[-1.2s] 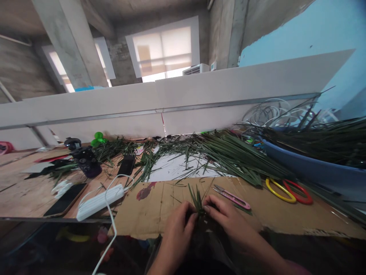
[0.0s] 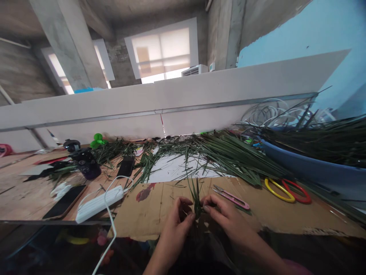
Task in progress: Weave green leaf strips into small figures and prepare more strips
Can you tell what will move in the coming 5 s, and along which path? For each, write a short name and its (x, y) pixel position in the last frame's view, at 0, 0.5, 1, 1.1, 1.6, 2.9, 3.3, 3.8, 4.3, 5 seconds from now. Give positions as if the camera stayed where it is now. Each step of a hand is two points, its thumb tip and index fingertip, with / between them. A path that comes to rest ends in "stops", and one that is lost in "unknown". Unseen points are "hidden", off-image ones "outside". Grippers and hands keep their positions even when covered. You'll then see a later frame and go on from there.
woven green leaf figure: (197, 208) (196, 207) (196, 208) (196, 208) (195, 209) (189, 199) (199, 201) (192, 193) (186, 198) (204, 217)
left hand: (195, 214)/(193, 206) (198, 214)/(194, 205) (201, 214)/(196, 213) (201, 215)/(196, 213) (197, 216)/(195, 213) (187, 202)/(185, 202) (191, 200)/(194, 198) (185, 209)/(178, 193) (188, 201)/(186, 199) (208, 225)/(202, 217)
right hand: (204, 206)/(204, 210) (200, 204)/(201, 210) (200, 208)/(201, 212) (200, 208)/(201, 213) (199, 208)/(201, 213) (208, 201)/(205, 189) (200, 203)/(196, 199) (190, 200)/(192, 202) (214, 197)/(212, 199) (208, 214)/(208, 221)

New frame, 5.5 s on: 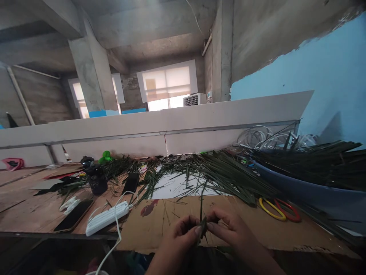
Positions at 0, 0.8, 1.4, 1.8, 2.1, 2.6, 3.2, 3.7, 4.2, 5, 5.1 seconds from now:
woven green leaf figure: (203, 227) (186, 233) outside outside outside outside outside (202, 251) (195, 255) (198, 259) (198, 258)
pink thread snips: hidden (225, 213) (231, 231) (215, 266) (210, 268) (209, 254) (205, 265) (217, 240) (213, 248) (214, 242) (214, 242)
left hand: (206, 226)/(203, 231) (186, 233)/(186, 237) outside outside outside outside outside (172, 271)/(167, 253) (194, 254)/(195, 245) (199, 262)/(204, 256) (198, 261)/(204, 254)
right hand: (204, 221)/(207, 230) (230, 219)/(222, 212) (236, 238)/(226, 225) (216, 264)/outside (211, 269)/outside (211, 259)/(206, 267) outside (208, 250)/(205, 248) (213, 251)/(204, 254) (203, 253)/(205, 256) (203, 251)/(205, 255)

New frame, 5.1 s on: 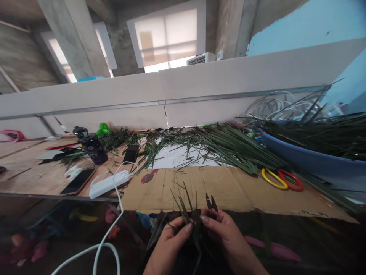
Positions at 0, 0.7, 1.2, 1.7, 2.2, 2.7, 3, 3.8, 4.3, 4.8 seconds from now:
woven green leaf figure: (194, 221) (190, 220) (193, 220) (193, 219) (185, 211) (191, 214) (191, 213) (210, 208) (241, 197) (232, 205)
pink thread snips: (213, 210) (214, 216) (206, 224) (207, 220) (208, 215) (205, 213) (211, 210) (228, 196) (266, 193) (244, 201)
left hand: (195, 224)/(200, 217) (191, 220)/(196, 217) (194, 224)/(199, 222) (192, 221)/(196, 215) (181, 207)/(179, 207) (186, 210)/(188, 205) (186, 212)/(191, 208) (144, 189)/(139, 174) (152, 252)/(150, 239) unknown
right hand: (200, 216)/(201, 217) (213, 210)/(202, 216) (204, 221)/(197, 227) (210, 217)/(200, 222) (200, 222)/(198, 220) (193, 221)/(193, 212) (198, 215)/(197, 207) (217, 204)/(213, 200) (250, 195)/(245, 192) (232, 208)/(228, 209)

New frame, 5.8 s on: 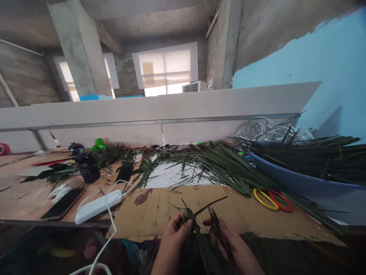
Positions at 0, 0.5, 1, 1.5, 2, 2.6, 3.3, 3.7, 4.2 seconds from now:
woven green leaf figure: (191, 217) (195, 221) (191, 217) (189, 216) (190, 217) (191, 217) (195, 221) (199, 220) (198, 222)
pink thread snips: (216, 225) (215, 220) (214, 222) (208, 230) (213, 230) (216, 210) (221, 213) stops
left hand: (192, 220)/(191, 220) (197, 225)/(195, 222) (194, 221)/(190, 218) (191, 218)/(186, 218) unknown
right hand: (220, 221)/(208, 223) (215, 218)/(206, 224) (216, 221)/(207, 224) (209, 232)/(201, 230) (214, 230)/(207, 233) (215, 210)/(211, 200) (201, 216)/(200, 207) (199, 221)/(198, 220) (200, 220)/(199, 221)

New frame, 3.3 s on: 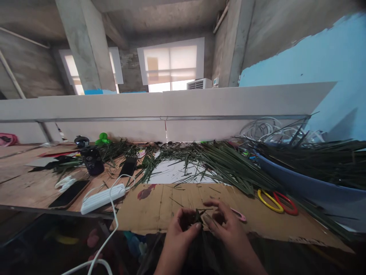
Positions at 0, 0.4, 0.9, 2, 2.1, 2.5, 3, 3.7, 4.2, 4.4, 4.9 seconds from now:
woven green leaf figure: (198, 217) (203, 217) (201, 219) (202, 218) (202, 217) (201, 222) (200, 217) (186, 208) (180, 202) (182, 202) (186, 166)
left hand: (202, 224)/(195, 217) (201, 220)/(196, 221) (200, 220)/(195, 225) (197, 219)/(196, 222) (197, 219)/(196, 222) (198, 221)/(195, 224) (200, 223)/(197, 214) (186, 207)/(180, 202) (182, 204)/(173, 201) (181, 205)/(173, 202) (180, 180)/(178, 173)
right hand: (204, 213)/(204, 205) (203, 218)/(201, 217) (203, 217)/(202, 217) (204, 219)/(204, 223) (203, 219)/(204, 224) (202, 222)/(203, 226) (202, 214)/(203, 221) (224, 207)/(211, 207) (215, 210)/(213, 203) (203, 207)/(201, 202) (191, 163)/(189, 163)

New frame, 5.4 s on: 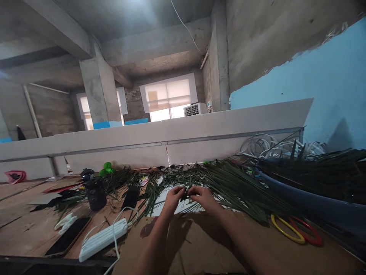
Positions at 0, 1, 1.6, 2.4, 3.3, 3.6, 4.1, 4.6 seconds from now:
woven green leaf figure: (186, 192) (188, 177) hidden hidden hidden hidden hidden hidden
left hand: (187, 190)/(187, 191) (179, 179)/(179, 180) (190, 202)/(191, 202) (188, 198)/(189, 199) (190, 201)/(187, 200) (191, 201)/(189, 200) (193, 203)/(190, 201) (194, 203)/(189, 203)
right hand: (189, 196)/(188, 195) (199, 189)/(198, 180) (193, 190)/(192, 191) (188, 200)/(186, 201) (193, 199)/(190, 198) (194, 198)/(190, 198) (193, 199)/(192, 200) (192, 199)/(189, 199)

